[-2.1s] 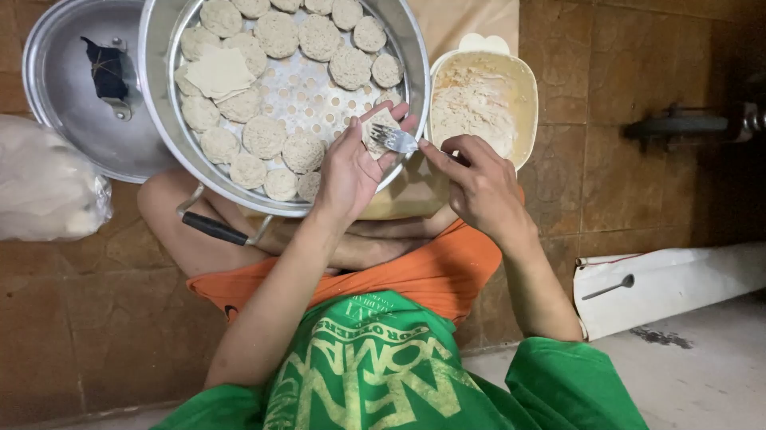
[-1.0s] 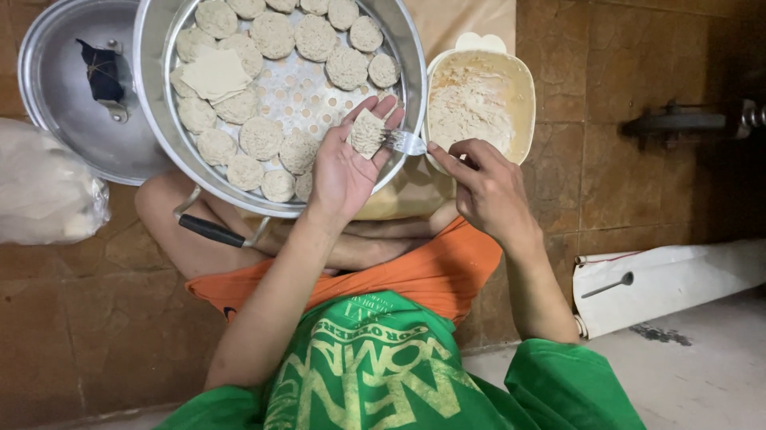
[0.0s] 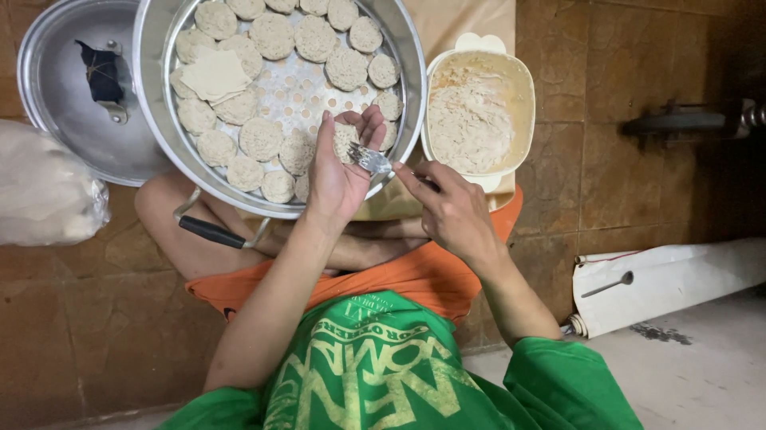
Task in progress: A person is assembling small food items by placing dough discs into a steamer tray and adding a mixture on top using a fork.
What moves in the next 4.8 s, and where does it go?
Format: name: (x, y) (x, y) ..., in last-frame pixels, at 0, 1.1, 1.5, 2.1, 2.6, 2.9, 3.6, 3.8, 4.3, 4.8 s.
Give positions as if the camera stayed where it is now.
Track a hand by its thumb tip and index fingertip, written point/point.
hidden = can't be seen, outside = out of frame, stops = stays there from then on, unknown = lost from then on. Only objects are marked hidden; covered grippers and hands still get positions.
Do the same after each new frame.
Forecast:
metal fork: (381, 164) (381, 149) (391, 151) (396, 156) (384, 167) (381, 175) (374, 161) (389, 157) (390, 171) (390, 166)
left hand: (328, 115)/(356, 120) (339, 118)/(372, 108) (331, 117)/(366, 107) (333, 117)/(365, 106) (338, 119)/(368, 106) (340, 119)/(369, 103) (341, 120)/(373, 105) (338, 122)/(369, 104) (337, 120)/(369, 104) (333, 125)/(362, 106)
right hand: (431, 191)/(397, 172) (433, 186)/(398, 164) (435, 187)/(404, 163) (444, 192)/(412, 166) (437, 198)/(401, 176) (434, 200)/(397, 181) (424, 197)/(388, 176) (440, 189)/(406, 165) (449, 192)/(407, 177) (443, 195)/(407, 175)

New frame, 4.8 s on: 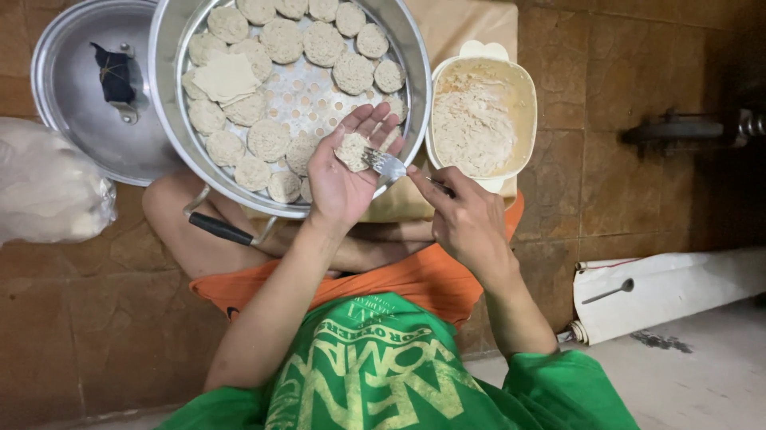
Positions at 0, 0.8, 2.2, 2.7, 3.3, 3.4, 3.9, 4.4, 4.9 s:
metal fork: (395, 168) (376, 166) (386, 173) (374, 183) (394, 178) (393, 179) (387, 184) (398, 178) (393, 169)
left hand: (340, 127)/(368, 109) (347, 127)/(376, 104) (339, 135)/(365, 103) (346, 141)/(361, 112) (344, 143)/(370, 109) (345, 135)/(366, 109) (349, 141)/(363, 113) stops
right hand: (447, 197)/(412, 177) (424, 205)/(389, 177) (435, 197)/(406, 182) (426, 209)/(390, 192) (447, 196)/(409, 186) (447, 197)/(408, 186) (442, 208)/(402, 188) (453, 203)/(414, 187) (449, 197)/(409, 174)

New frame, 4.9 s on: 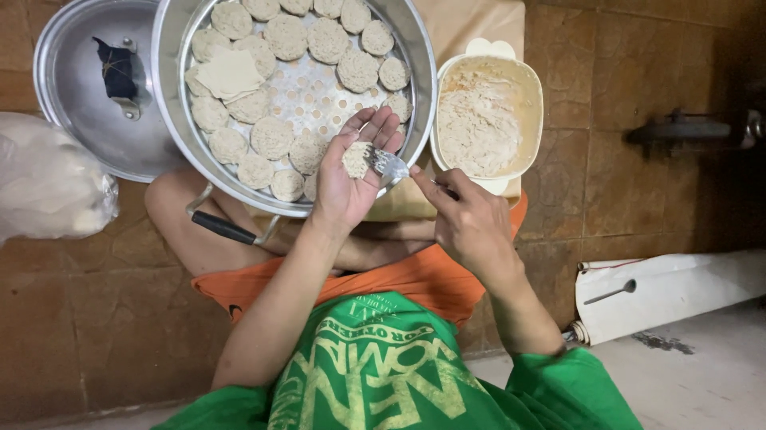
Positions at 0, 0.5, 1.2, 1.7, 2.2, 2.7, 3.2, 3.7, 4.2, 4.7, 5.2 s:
metal fork: (397, 168) (376, 169) (390, 165) (388, 175) (380, 176) (392, 175) (378, 171) (399, 175) (396, 170) (398, 169) (396, 178)
left hand: (358, 136)/(371, 111) (353, 134)/(365, 112) (347, 132)/(359, 111) (344, 128)/(370, 108) (353, 142)/(361, 112) (347, 129)/(370, 107) (355, 134)/(369, 112) stops
right hand: (454, 198)/(414, 174) (420, 205)/(391, 182) (433, 199)/(404, 180) (446, 193)/(403, 180) (429, 210)/(395, 189) (447, 197)/(408, 181) (424, 210)/(390, 182) (455, 206)/(415, 181) (447, 203)/(412, 180) (451, 204)/(414, 179) (449, 206)/(412, 185)

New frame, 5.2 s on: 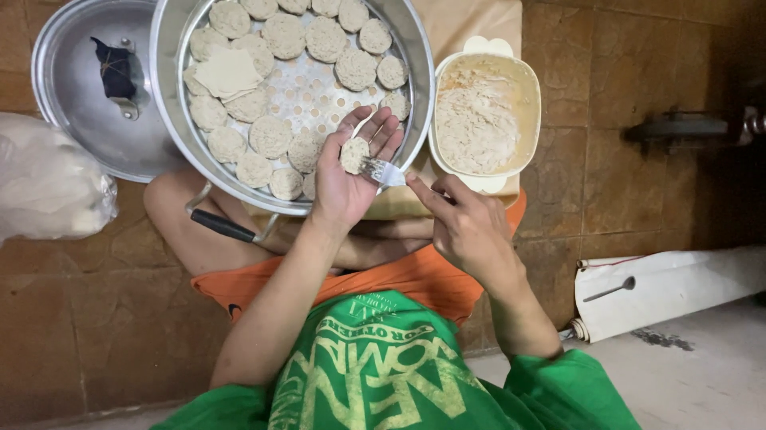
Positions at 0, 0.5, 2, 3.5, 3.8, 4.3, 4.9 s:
metal fork: (394, 176) (394, 182) (387, 175) (391, 184) (379, 182) (386, 185) (379, 179)
right hand: (447, 203)/(411, 183) (445, 212)/(408, 189) (440, 198)/(403, 179) (443, 214)/(403, 192) (430, 216)/(396, 193) (437, 210)/(402, 188) (427, 210)/(394, 189)

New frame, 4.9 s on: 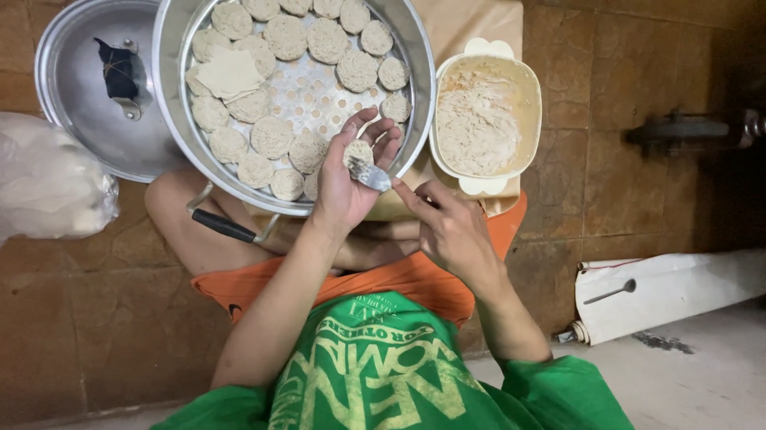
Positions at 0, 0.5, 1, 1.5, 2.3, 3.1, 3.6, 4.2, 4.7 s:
metal fork: (379, 179) (382, 186) (514, 132) (506, 121) (504, 114) (485, 113) (477, 112) (387, 161) (389, 164)
left hand: (354, 129)/(373, 113) (343, 126)/(360, 108) (337, 125)/(360, 106) (340, 127)/(363, 111) (347, 127)/(368, 111) (349, 126)/(370, 111) (345, 125)/(371, 101) (347, 123)/(378, 99) (358, 125)/(376, 105)
right hand: (427, 209)/(395, 189) (431, 212)/(395, 191) (541, 160)/(526, 151) (531, 129)/(530, 140) (518, 111)/(536, 130) (512, 114)/(519, 127) (502, 122)/(495, 122) (434, 185)/(399, 168) (436, 176)/(402, 164)

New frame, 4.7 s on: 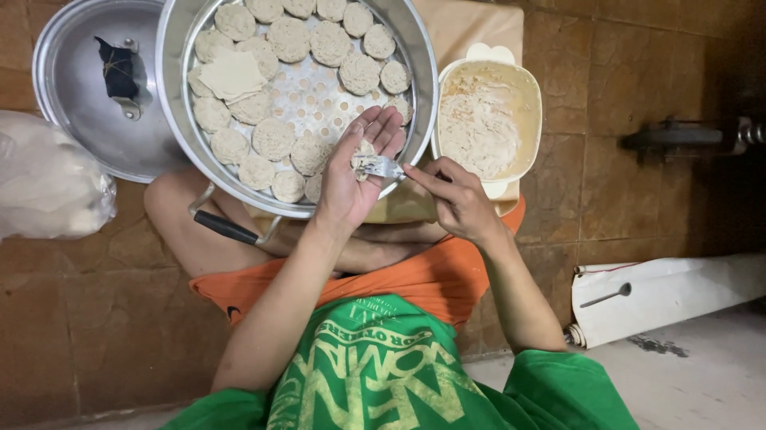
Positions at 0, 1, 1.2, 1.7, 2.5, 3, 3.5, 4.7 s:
metal fork: (391, 168) (397, 166) (399, 172) (409, 162) (399, 176) (407, 169) (393, 171) (405, 171)
left hand: (361, 129)/(379, 109) (359, 126)/(377, 109) (363, 125)/(379, 110) (354, 122)/(372, 110) (352, 122)/(378, 118) (347, 121)/(382, 115) (338, 121)/(386, 111) (338, 120)/(374, 115)
right hand: (437, 180)/(405, 169) (443, 177)/(413, 169) (444, 173)/(413, 169) (454, 173)/(426, 167) (441, 204)/(417, 188) (449, 195)/(422, 176) (441, 195)/(410, 180) (453, 197)/(424, 183)

